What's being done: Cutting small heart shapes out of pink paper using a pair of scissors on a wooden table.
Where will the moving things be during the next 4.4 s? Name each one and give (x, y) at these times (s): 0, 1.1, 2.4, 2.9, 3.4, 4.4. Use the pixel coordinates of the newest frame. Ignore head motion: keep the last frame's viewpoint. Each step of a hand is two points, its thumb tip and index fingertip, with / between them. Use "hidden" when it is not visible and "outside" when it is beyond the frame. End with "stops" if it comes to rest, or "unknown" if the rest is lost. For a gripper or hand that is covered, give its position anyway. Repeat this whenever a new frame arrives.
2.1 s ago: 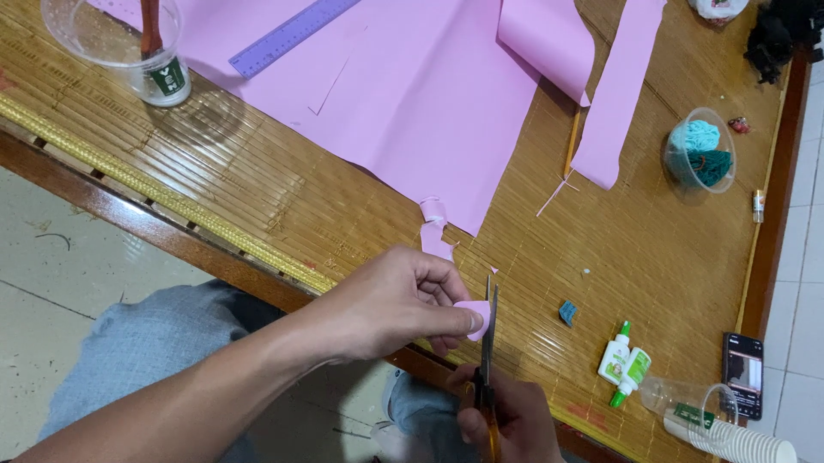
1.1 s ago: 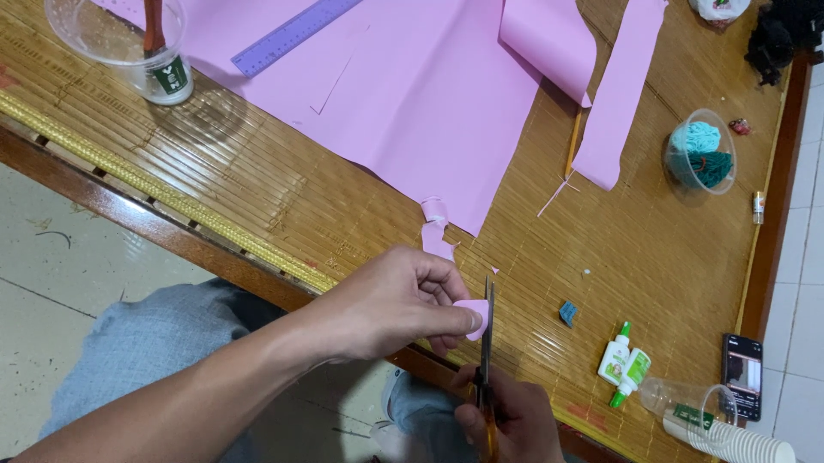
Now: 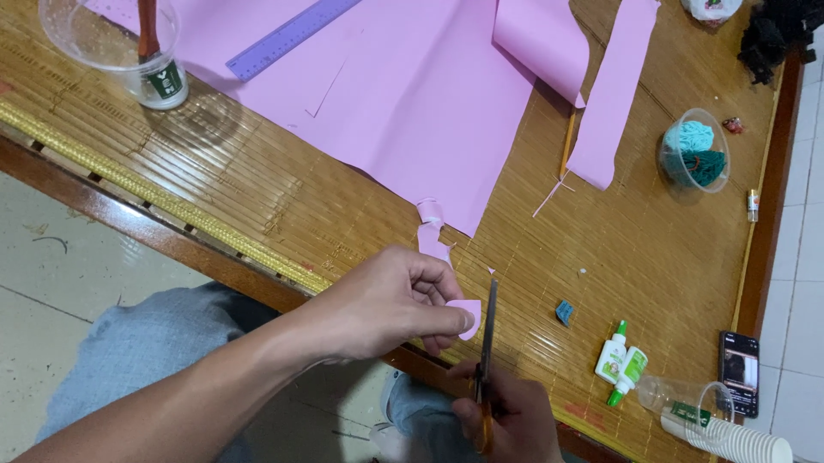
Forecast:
orange-handled scissors: (484, 361) (537, 339) (524, 311) (539, 314) (532, 323) (534, 313)
small pink paper cutout: (466, 316) (482, 307) (468, 310) (489, 328) (485, 346) (483, 321)
left hand: (470, 327)/(458, 324) (483, 314)/(483, 322) (469, 297)/(462, 298) (486, 332)/(478, 334) (489, 349)/(485, 346) (482, 330)/(478, 326)
right hand: (457, 404)/(453, 380) (489, 350)/(485, 338) (478, 327)/(478, 311) (495, 326)/(494, 333) (491, 347)/(489, 352) (489, 329)/(489, 334)

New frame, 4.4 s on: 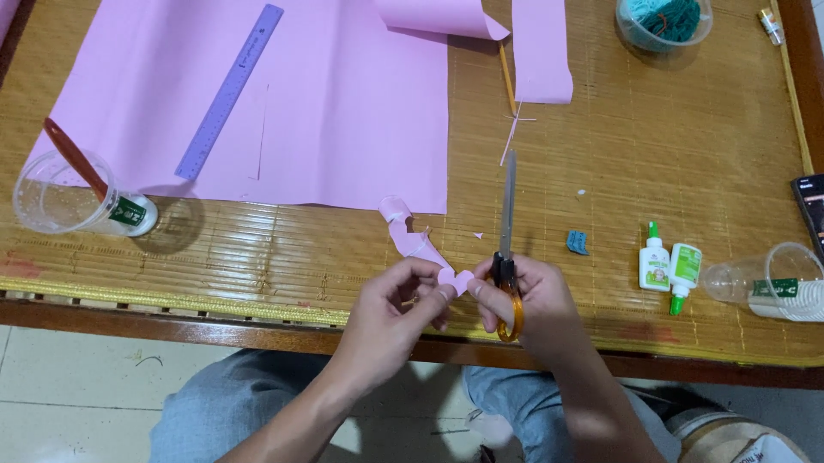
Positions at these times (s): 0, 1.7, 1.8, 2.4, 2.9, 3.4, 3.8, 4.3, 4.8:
orange-handled scissors: (505, 252) hidden hidden hidden (527, 251) (495, 256) (503, 248) (505, 247) (492, 257)
small pink paper cutout: (455, 280) hidden hidden hidden (480, 268) (456, 262) (453, 264) (458, 277) (442, 270)

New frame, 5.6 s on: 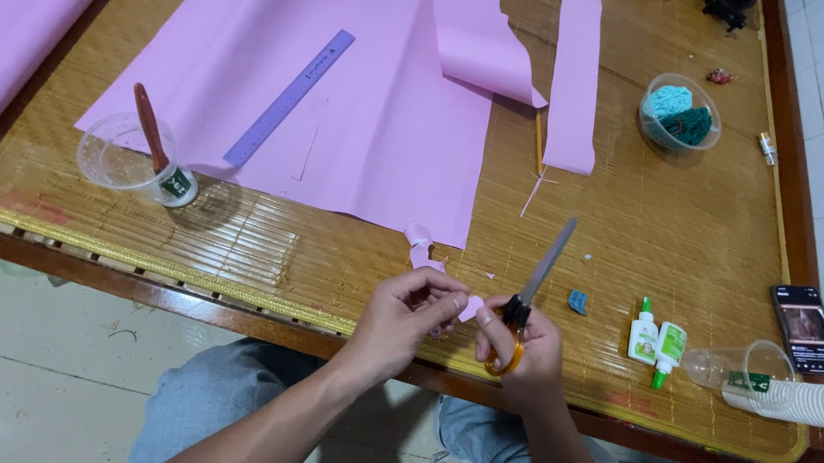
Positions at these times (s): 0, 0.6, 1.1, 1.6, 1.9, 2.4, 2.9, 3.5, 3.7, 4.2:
orange-handled scissors: (523, 300) (526, 301) (528, 296) (529, 297) (529, 292) (511, 304) (516, 301) (537, 304) (543, 303) (537, 310)
small pink paper cutout: (470, 307) (481, 309) (473, 303) (481, 304) (467, 288) (454, 276) (441, 272) (482, 319) (484, 311) (477, 303)
left hand: (466, 302)/(467, 297) (468, 304)/(475, 288) (467, 302)/(475, 294) (471, 314)/(477, 300) (463, 302)/(465, 294) (447, 280)/(443, 278) (435, 267)/(454, 250) (474, 317)/(471, 304) (475, 322)/(477, 324) (466, 306)/(466, 317)
right hand: (481, 312)/(480, 311) (481, 307)/(481, 309) (485, 304)/(484, 306) (487, 305)/(486, 306) (495, 308)/(483, 289) (479, 342)/(481, 303) (489, 329)/(480, 305) (492, 322)/(491, 328) (498, 322)/(497, 320) (499, 333)/(496, 336)

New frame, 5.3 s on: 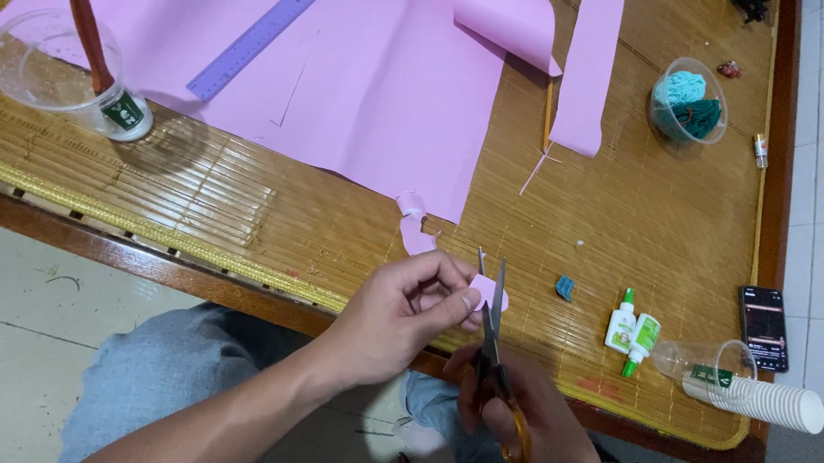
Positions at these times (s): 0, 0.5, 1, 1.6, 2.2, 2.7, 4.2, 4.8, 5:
right hand: (491, 408)/(452, 376) (488, 400)/(453, 371) (489, 404)/(454, 373) (487, 401)/(465, 382) (479, 398)/(466, 377) (482, 397)/(468, 375) (474, 398)/(468, 375) stops

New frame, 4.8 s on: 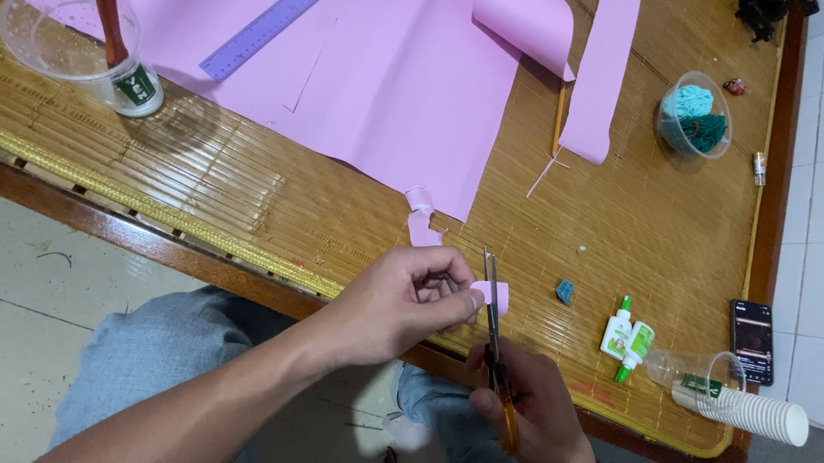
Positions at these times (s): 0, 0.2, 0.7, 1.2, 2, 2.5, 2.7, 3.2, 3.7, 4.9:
orange-handled scissors: (494, 347) (495, 348) (495, 347) (562, 341) (548, 321) (551, 323) (543, 321) (531, 316) stops
small pink paper cutout: (489, 296) (490, 297) (492, 296) (485, 293) (505, 325) (514, 328) (510, 325) (500, 320) (501, 320) (482, 325)
left hand: (483, 297)/(466, 312) (483, 296)/(466, 311) (485, 297)/(470, 312) (477, 293)/(468, 303) (496, 324)/(502, 315) (494, 335)/(518, 326) (492, 333)/(514, 325) (491, 326)/(501, 317) (492, 328)/(496, 319) (458, 277)/(469, 288)
right hand: (477, 394)/(472, 375) (476, 394)/(474, 375) (475, 396)/(472, 372) (507, 379)/(508, 354) (496, 338)/(490, 338) (501, 340)/(497, 329) (496, 339)/(495, 326) (488, 329)/(490, 334) (493, 325)/(493, 335) (484, 333)/(481, 334)

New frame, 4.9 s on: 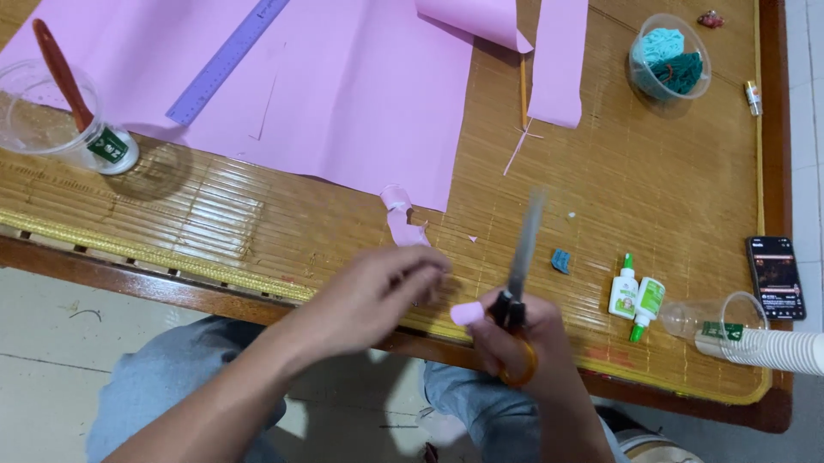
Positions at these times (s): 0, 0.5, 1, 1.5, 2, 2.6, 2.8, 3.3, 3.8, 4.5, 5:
orange-handled scissors: (514, 293) (489, 277) (487, 285) (513, 273) (513, 276) (501, 280) (457, 302) (450, 302) (447, 305) (445, 302) (451, 306)
small pink paper cutout: (466, 313) (458, 293) (461, 313) (463, 294) (471, 310) (439, 247) (438, 246) (438, 244) (436, 245) stops
left hand: (431, 270)/(446, 279) (453, 295)/(456, 303) (454, 313)/(450, 319) (456, 295)/(457, 289) (466, 319)/(465, 317) (434, 255)/(438, 255) (429, 253)/(429, 245) (435, 258)/(434, 251) (430, 252)/(436, 251) (432, 257)/(434, 252) (436, 252)/(441, 259)
right hand: (468, 320)/(467, 321) (461, 302)/(468, 308) (463, 316)/(470, 317) (479, 300)/(477, 293) (482, 307)/(482, 304) (482, 306)/(466, 309) (438, 330)/(424, 322) (425, 334)/(420, 327) (423, 339)/(421, 329) (422, 340)/(419, 320) (430, 342)/(424, 328)

